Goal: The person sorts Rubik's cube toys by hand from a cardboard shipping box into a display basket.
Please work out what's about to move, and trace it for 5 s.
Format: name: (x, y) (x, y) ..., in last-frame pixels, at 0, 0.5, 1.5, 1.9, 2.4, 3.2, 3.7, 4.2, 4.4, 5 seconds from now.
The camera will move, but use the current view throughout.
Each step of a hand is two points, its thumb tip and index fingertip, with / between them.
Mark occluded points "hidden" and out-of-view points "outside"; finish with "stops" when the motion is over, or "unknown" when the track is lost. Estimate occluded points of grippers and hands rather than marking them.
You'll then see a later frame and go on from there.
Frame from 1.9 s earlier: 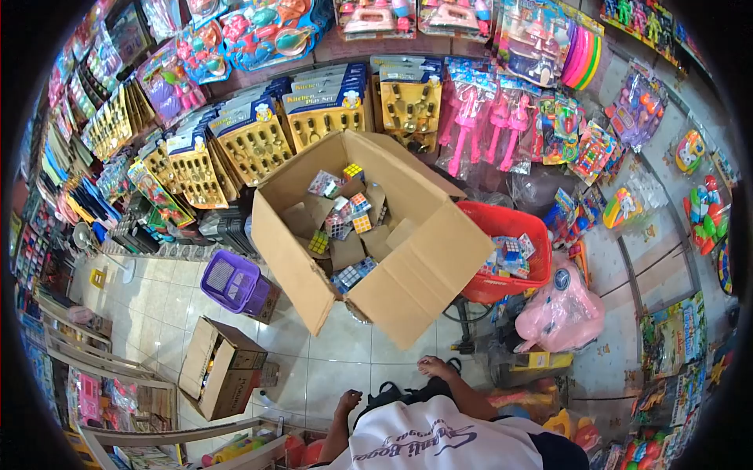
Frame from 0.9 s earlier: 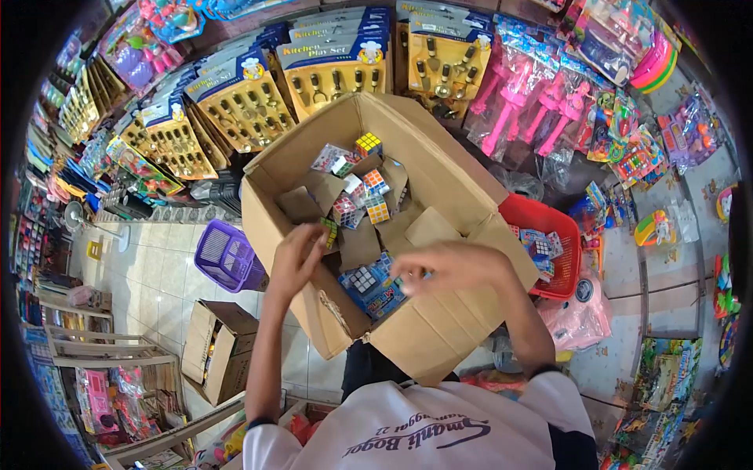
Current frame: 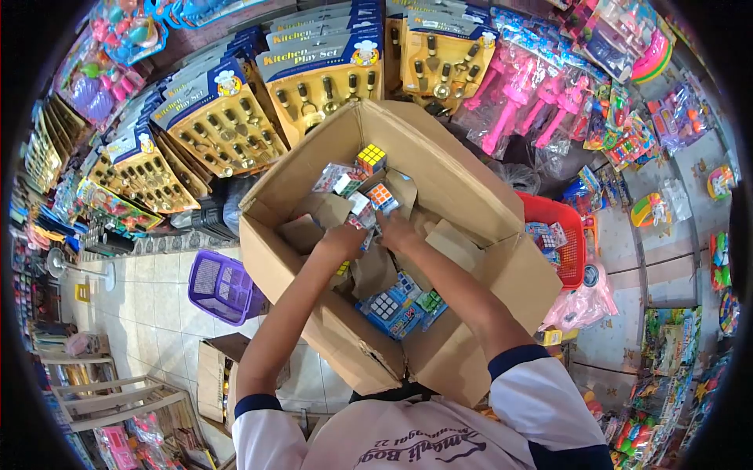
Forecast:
wrapped Rubik's cube with colourful label: (389, 227) (387, 226) (302, 220) (311, 228) (338, 265) (411, 358) (456, 381) (538, 332) (565, 304) (553, 262)
wrapped Rubik's cube with yellow and red faces: hidden hidden (352, 236) (353, 236) (403, 250) (483, 325) (496, 357) (568, 323) (582, 295) (560, 271)
left hand: (358, 257)/(360, 238) (375, 257)/(369, 214) (302, 222)/(287, 198) (311, 230)/(296, 210) (359, 269)/(328, 250) (439, 381)/(413, 358) (482, 408)/(465, 387) (568, 354)/(560, 329) (597, 317)/(589, 293) (575, 266)/(568, 252)
right hand: (379, 242)/(379, 211) (376, 220)/(375, 206) (353, 245)/(352, 216) (352, 246)/(352, 218) (416, 260)/(400, 216) (496, 356)/(512, 326) (507, 389)/(525, 365) (582, 343)/(594, 325) (598, 311)/(607, 297) (576, 273)/(581, 267)

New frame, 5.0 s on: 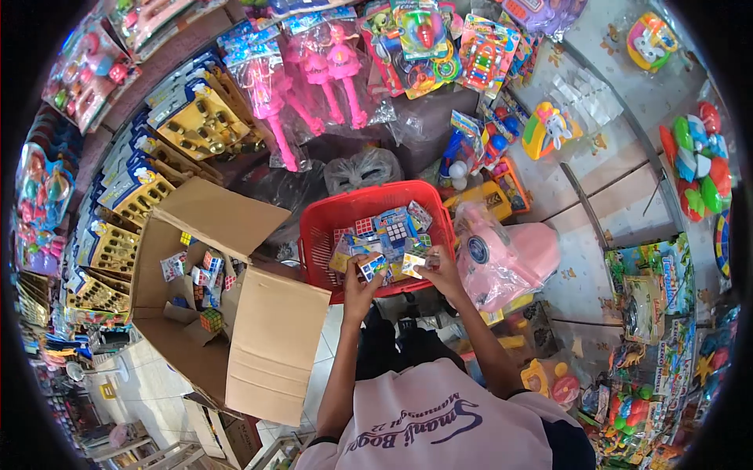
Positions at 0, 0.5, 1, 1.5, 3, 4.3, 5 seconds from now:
wrapped Rubik's cube with colourful label: (374, 268) (386, 265) (396, 269) (399, 269) (404, 263) stops
left hand: (382, 272)/(369, 257) (396, 273)/(382, 255) (400, 278)/(391, 257) (403, 279)/(395, 266) (320, 402)/(320, 400) (164, 307)/(164, 304) (162, 297)/(163, 290)
right hand: (417, 269)/(428, 257) (425, 265)/(424, 258) (411, 274)/(415, 260) (407, 281)/(411, 271) (369, 351)/(374, 348) (207, 326)/(211, 311) (199, 356)/(207, 341)

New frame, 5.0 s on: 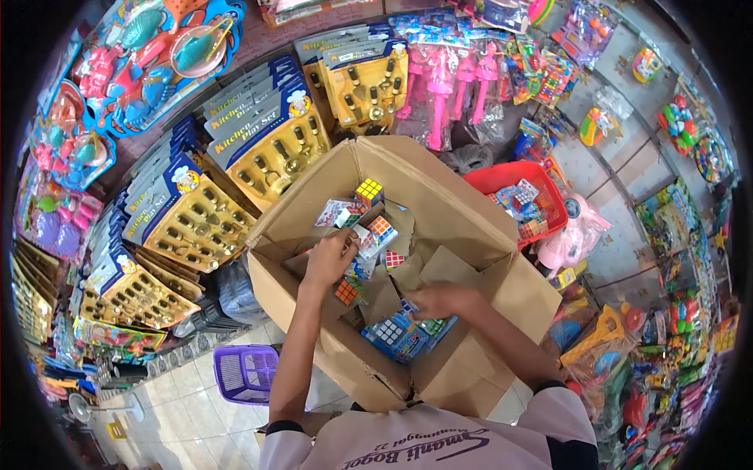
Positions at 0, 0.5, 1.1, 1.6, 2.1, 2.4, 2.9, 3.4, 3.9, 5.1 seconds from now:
wrapped Rubik's cube with red and blue faces: (361, 268) (361, 268) (361, 268) (361, 268) (384, 257) (378, 245) (343, 263) (386, 310) (522, 369) (552, 272)
orange-faced cube in clear blister pack: (379, 231) (379, 231) (380, 242) (392, 255) (403, 257) (402, 254) (418, 271) (469, 307) (569, 370) (591, 245)
left hand: (357, 246)/(353, 239) (360, 244)/(361, 227) (365, 238)/(370, 223) (379, 225)/(375, 210) (379, 267)/(385, 247) (376, 259)/(381, 233) (329, 252)/(330, 237) (369, 308)/(392, 294) (559, 397)/(559, 365) (583, 248)/(573, 239)
right hand: (411, 320)/(410, 302) (389, 244)/(386, 237) (386, 243)/(385, 234) (400, 264)/(393, 244) (406, 269)/(400, 244) (405, 267)/(400, 237) (422, 292)/(433, 257) (465, 338)/(493, 300) (568, 395)/(590, 366) (609, 273)/(607, 235)

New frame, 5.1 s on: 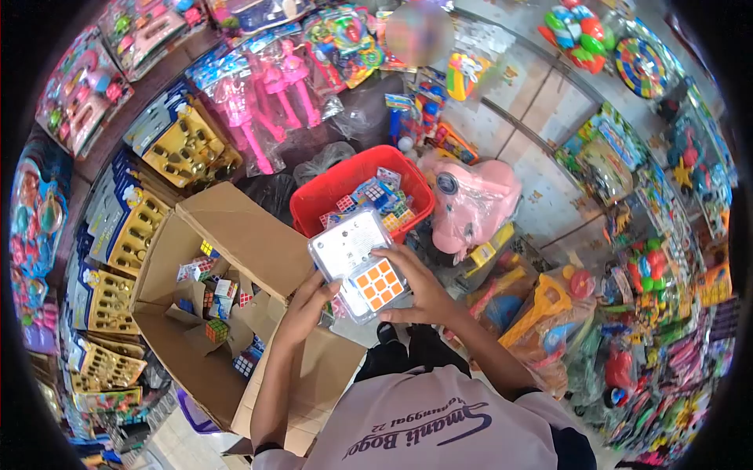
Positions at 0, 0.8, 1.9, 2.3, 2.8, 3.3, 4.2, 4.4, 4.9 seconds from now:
wrapped Rubik's cube with red and blue faces: (337, 305) (377, 197) (364, 237) stops
orange-faced cube in clear blister pack: (365, 270) (404, 167) (351, 193) (355, 192) (348, 198) stops
left hand: (335, 284)/(341, 266) (372, 173)/(370, 178) (328, 208)/(317, 205) (326, 206)/(313, 201) (337, 209)/(332, 206) (329, 208)/(326, 198) (340, 214)/(329, 202) (353, 206)/(343, 199) (403, 301)/(400, 300)
right hand: (382, 314)/(379, 254) (417, 178)/(417, 151) (350, 192)/(352, 182) (353, 197)/(355, 182) (342, 207)/(348, 188) (348, 207)/(335, 187) (351, 203)/(340, 194) (365, 198)/(359, 190) (435, 270)/(434, 274)

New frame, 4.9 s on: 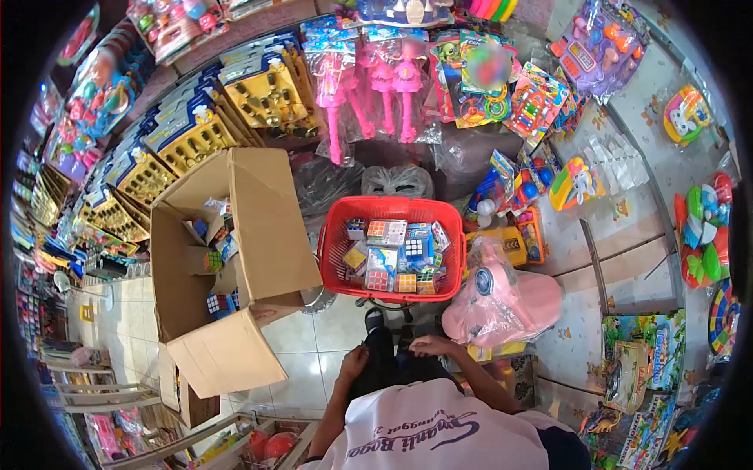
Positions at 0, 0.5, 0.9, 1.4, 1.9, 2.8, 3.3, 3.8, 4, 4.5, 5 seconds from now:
black cube on blue card with brown back: hidden hidden (227, 277) (227, 277) (227, 277) (230, 273) (241, 281) (203, 249) (189, 246) (190, 248) (178, 248)
black cube on blue card with brown back: hidden hidden (227, 289) (227, 289) (227, 289) (227, 289) (227, 289) (227, 289) (227, 289) (263, 293) (220, 284)
left hand: (368, 352)/(367, 348) (343, 380)/(342, 378) (290, 392)/(292, 392) (203, 385)/(206, 383) (138, 284)/(138, 276) (218, 280)/(219, 266) (216, 289)/(220, 277) (181, 257)/(184, 250) (167, 252)/(168, 244) (170, 255)/(170, 248) (158, 259)/(160, 251)
right hand: (412, 349)/(410, 350) (405, 359)/(408, 359) (340, 370)/(345, 368) (343, 385)/(344, 380) (174, 289)/(177, 280) (246, 271)/(244, 269) (217, 265)/(216, 258) (185, 227)/(189, 215) (188, 228)/(201, 232) (267, 275)/(268, 269) (235, 272)/(233, 266)

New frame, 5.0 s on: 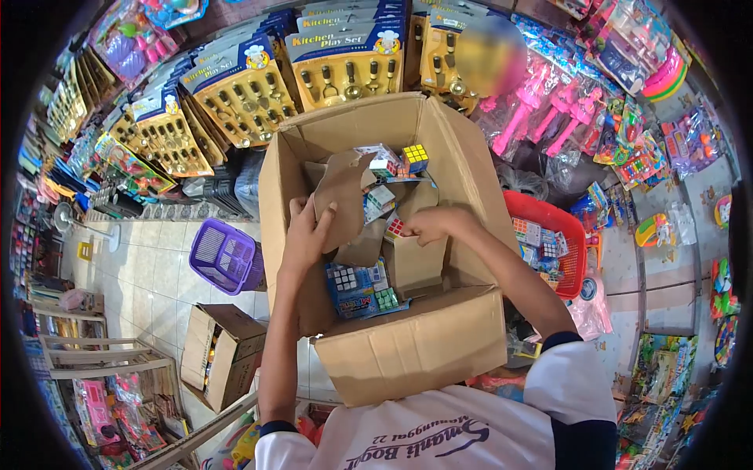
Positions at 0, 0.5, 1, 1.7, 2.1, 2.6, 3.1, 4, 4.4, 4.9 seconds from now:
black cube on blue card with brown back: (341, 197) (341, 236) (464, 326) (566, 269) (551, 257) (511, 234) (509, 239) (497, 262) stops
black cube on blue card with brown back: (419, 258) (470, 284) (525, 360) (599, 289) (586, 265) (567, 257) (555, 248) (532, 229) (528, 227) (524, 226)
left hand: (333, 207)/(325, 194) (326, 267)/(326, 250) (457, 356)/(455, 325) (581, 283)/(568, 264) (564, 259)/(561, 247) (523, 257)/(512, 237) (518, 263)/(512, 240) (508, 275)/(497, 246) (511, 274)/(496, 242) (503, 273)/(493, 251)
right hand: (422, 245)/(413, 237) (513, 268)/(508, 235) (553, 362)/(536, 339) (610, 301)/(603, 288) (591, 273)/(586, 269) (560, 259)/(560, 252) (548, 253)/(551, 245) (517, 248)/(527, 225) (515, 245)/(521, 224) (515, 245)/(520, 225)

